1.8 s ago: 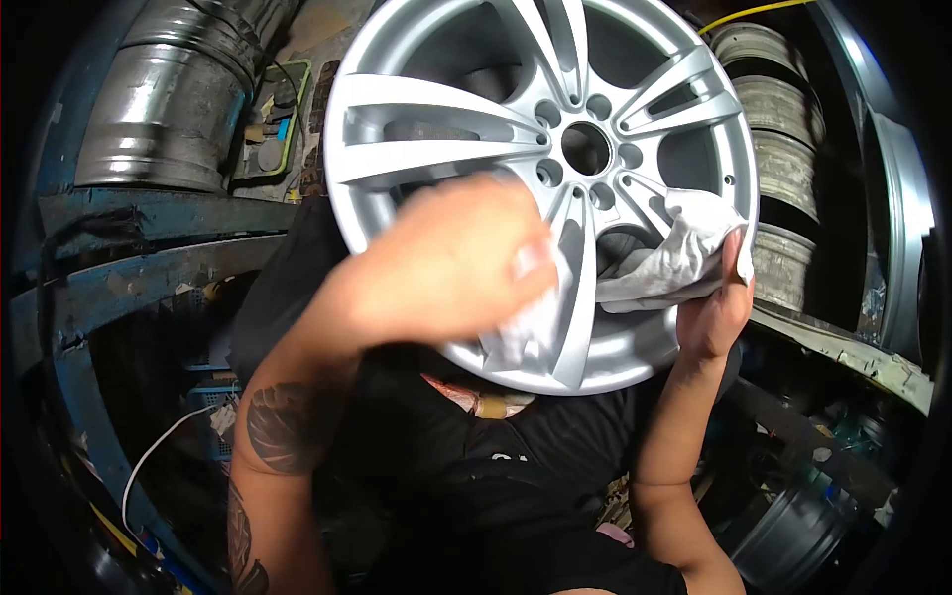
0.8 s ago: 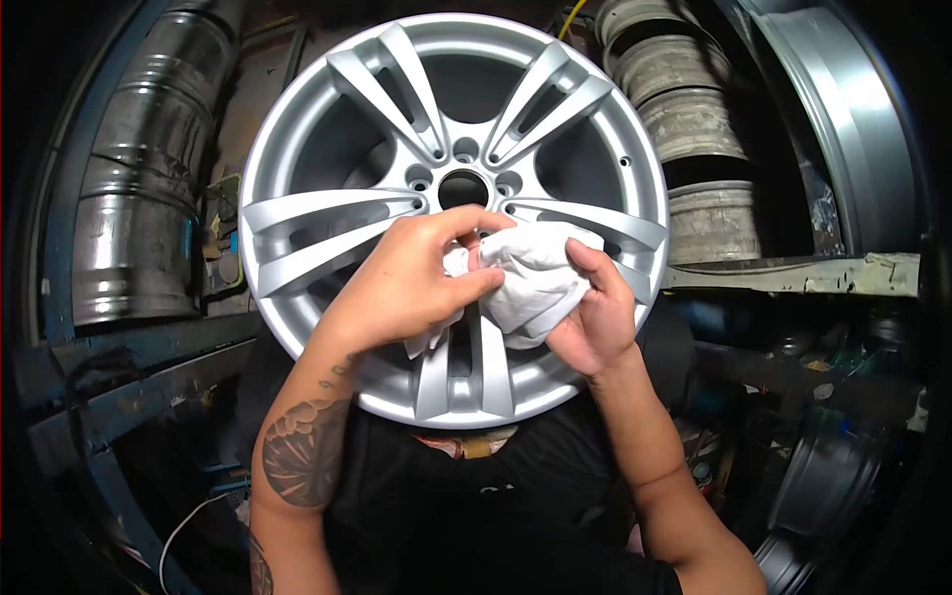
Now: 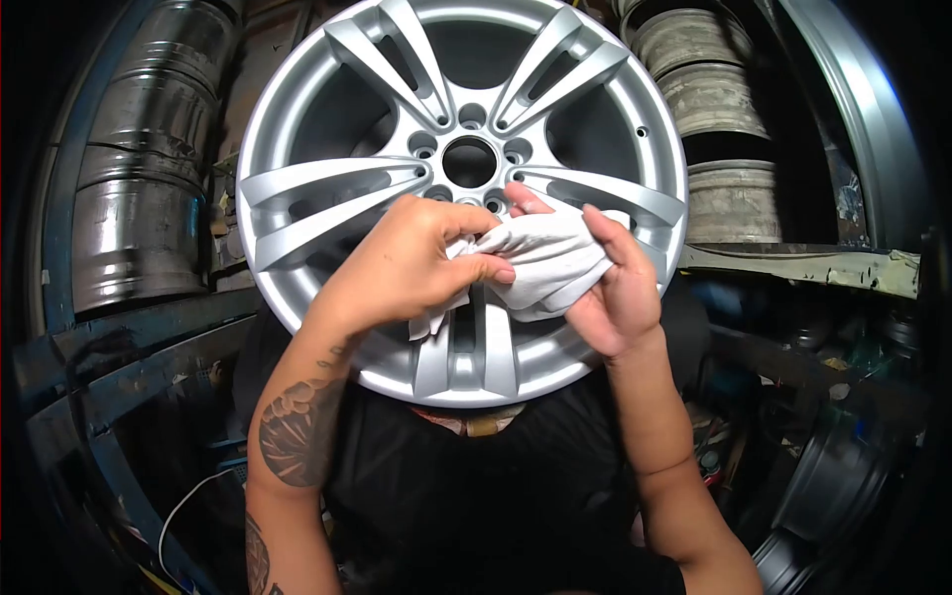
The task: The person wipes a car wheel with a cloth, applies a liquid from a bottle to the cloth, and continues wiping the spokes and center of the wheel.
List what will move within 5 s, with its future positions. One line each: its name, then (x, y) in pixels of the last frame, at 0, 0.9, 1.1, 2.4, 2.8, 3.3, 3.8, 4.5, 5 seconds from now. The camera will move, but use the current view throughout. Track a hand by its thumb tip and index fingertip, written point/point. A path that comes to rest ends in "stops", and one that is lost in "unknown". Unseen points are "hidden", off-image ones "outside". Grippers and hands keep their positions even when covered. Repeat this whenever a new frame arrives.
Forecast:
silver alloy wheel: (469, 171) (411, 198) (430, 193) (428, 196) (423, 195) (423, 191) (426, 189) (436, 194) (429, 183)
white cloth: (547, 262) (616, 244) (554, 271) (463, 404) (460, 390) (469, 376) (466, 389) (539, 520) outside
white cloth glove rag: (442, 300) (368, 240) (410, 247) (289, 275) (286, 270) (297, 264) (296, 263) (310, 258) (298, 276)
left hand: (508, 278)/(505, 246) (428, 144)/(437, 114) (446, 198)/(428, 183) (302, 191)/(306, 180) (315, 184)/(317, 174) (332, 182)/(330, 176) (320, 178)/(319, 175) (354, 186)/(347, 179) (329, 197)/(323, 190)
right hand: (594, 206)/(520, 191) (595, 251)/(597, 207) (544, 292)/(527, 272) (486, 431)/(505, 424) (484, 418)/(496, 409) (474, 407)/(491, 411) (486, 409)/(501, 407) (542, 489)/(548, 461) (514, 498)/(512, 466)

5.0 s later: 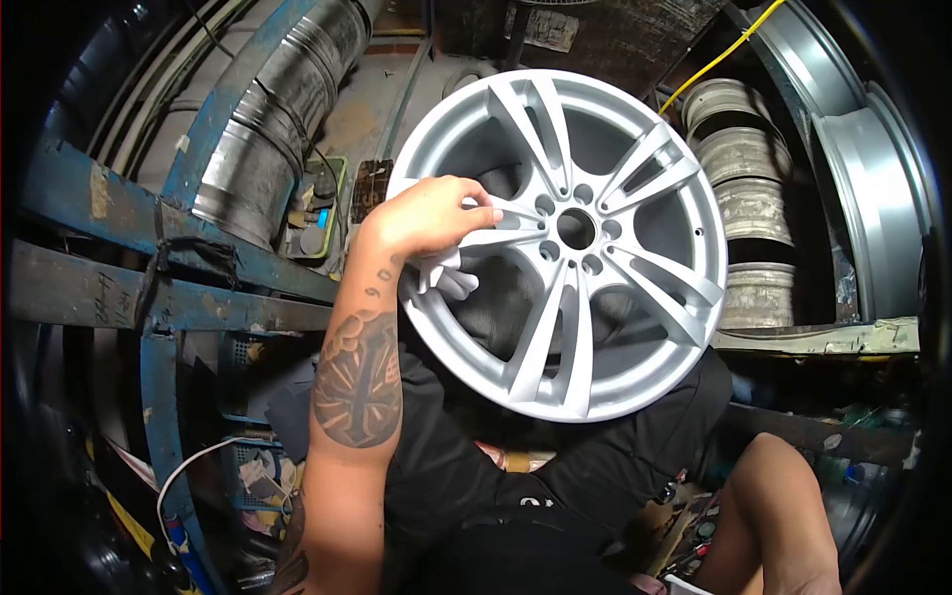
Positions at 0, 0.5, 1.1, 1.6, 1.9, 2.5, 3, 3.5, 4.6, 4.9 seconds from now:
silver alloy wheel: (571, 234) (571, 232) (571, 234) (571, 238) (576, 239) (578, 239) (574, 238) (585, 249) (569, 241) (572, 241)
white cloth: (669, 586) (712, 563) (625, 482) (562, 422) (548, 412) (552, 411) (539, 413) (393, 521) (555, 411) (542, 414)
left hand: (500, 218)/(482, 213) (496, 224)/(479, 222) (506, 223)/(490, 217) (493, 218)/(481, 216) (460, 203)/(450, 200) (475, 213)/(464, 209) (468, 209)/(461, 204) (484, 231)/(482, 226) (476, 228)/(475, 220) (480, 226)/(479, 219)
right hand: (602, 476)/(601, 451) (618, 474)/(614, 448) (622, 463)/(619, 436) (580, 447)/(599, 433) (559, 443)/(580, 431) (554, 431)/(577, 423) (556, 442)/(578, 428) (421, 538)/(413, 524) (562, 435)/(573, 423) (560, 449)/(573, 442)

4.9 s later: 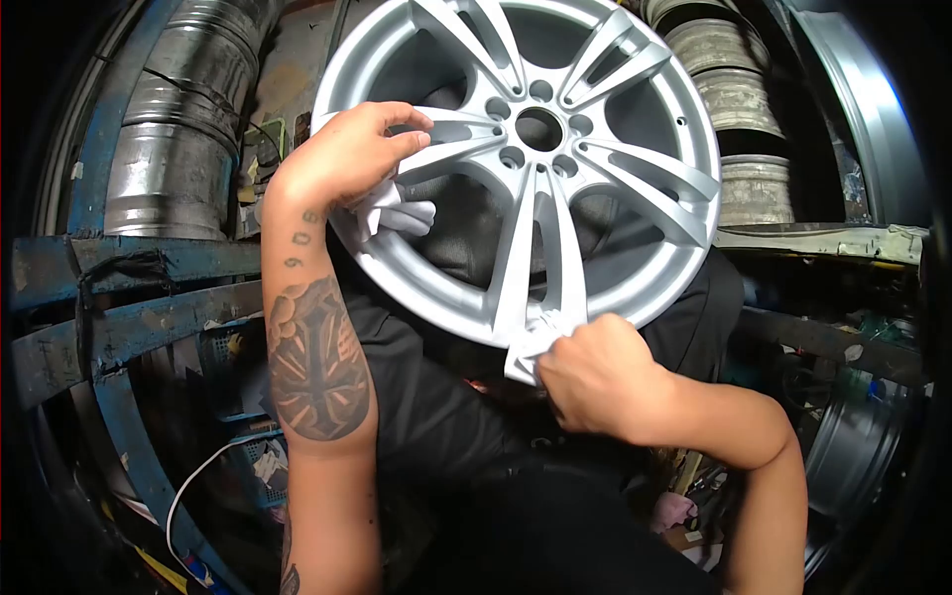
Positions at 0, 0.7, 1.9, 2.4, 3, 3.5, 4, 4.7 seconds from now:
white cloth: (535, 348) (687, 340) (536, 321) (531, 334) (525, 333) (541, 336) (547, 343) (580, 367)
white cloth glove rag: (387, 211) (394, 198) (394, 197) (325, 171) (261, 221) (288, 187) (369, 189) (376, 204)
left hand: (419, 143)/(418, 136) (380, 137)/(408, 112) (407, 136)/(427, 117) (261, 63)/(254, 25) (169, 109)/(192, 51) (281, 104)/(301, 74) (390, 126)/(419, 110) (399, 139)/(432, 115)
right hand: (563, 386)/(577, 375) (674, 366)/(673, 357) (565, 351)/(572, 346) (550, 365)/(569, 359) (534, 369)/(563, 365) (540, 362)/(567, 364) (550, 374)/(577, 374) (594, 391)/(611, 384)

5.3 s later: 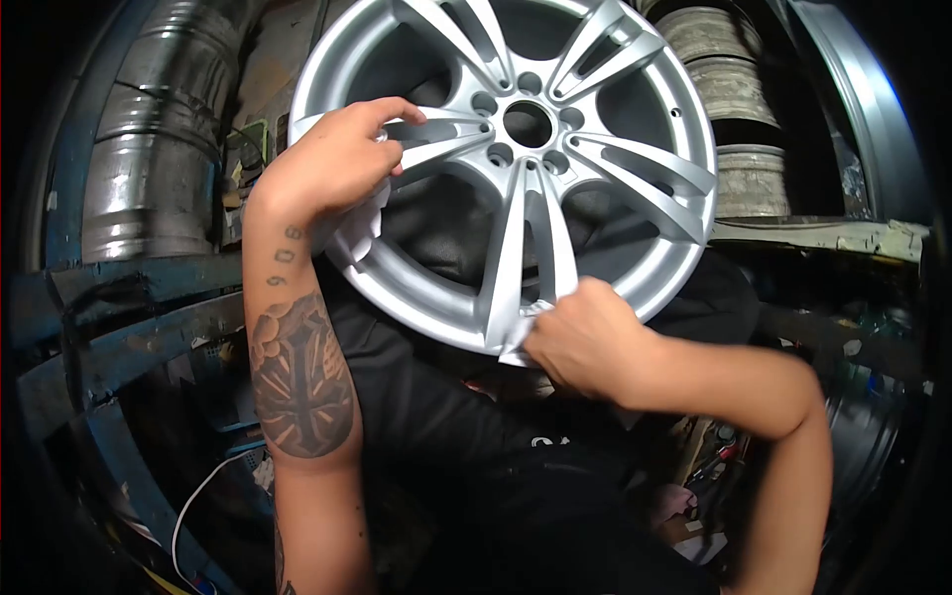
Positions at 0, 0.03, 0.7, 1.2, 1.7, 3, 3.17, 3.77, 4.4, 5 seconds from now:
silver alloy wheel: (522, 135) (524, 136) (523, 135) (523, 141) (518, 141) (513, 137) (524, 133) (526, 130) (560, 141) (606, 159)
white cloth: (521, 336) (521, 336) (531, 355) (539, 380) (535, 368) (552, 365) (552, 360) (661, 334) (637, 346) (624, 307)
white cloth glove rag: (354, 226) (355, 222) (371, 221) (366, 220) (377, 214) (393, 234) (397, 248) (354, 249) (563, 299) (570, 322)
left hand: (385, 154)/(414, 125) (388, 153)/(417, 124) (403, 153)/(434, 125) (390, 155)/(423, 125) (400, 145)/(430, 116) (430, 150)/(452, 122) (450, 161)/(468, 133) (541, 202)/(583, 134) (534, 274)/(546, 254) (578, 279)/(571, 248)
right hand: (561, 363)/(576, 365) (563, 360)/(573, 360) (542, 389)/(567, 370) (534, 376)/(563, 367) (540, 380)/(569, 366) (568, 398)/(586, 394) (575, 399)/(591, 394) (653, 360)/(639, 313) (633, 365)/(628, 332) (602, 328)/(610, 299)

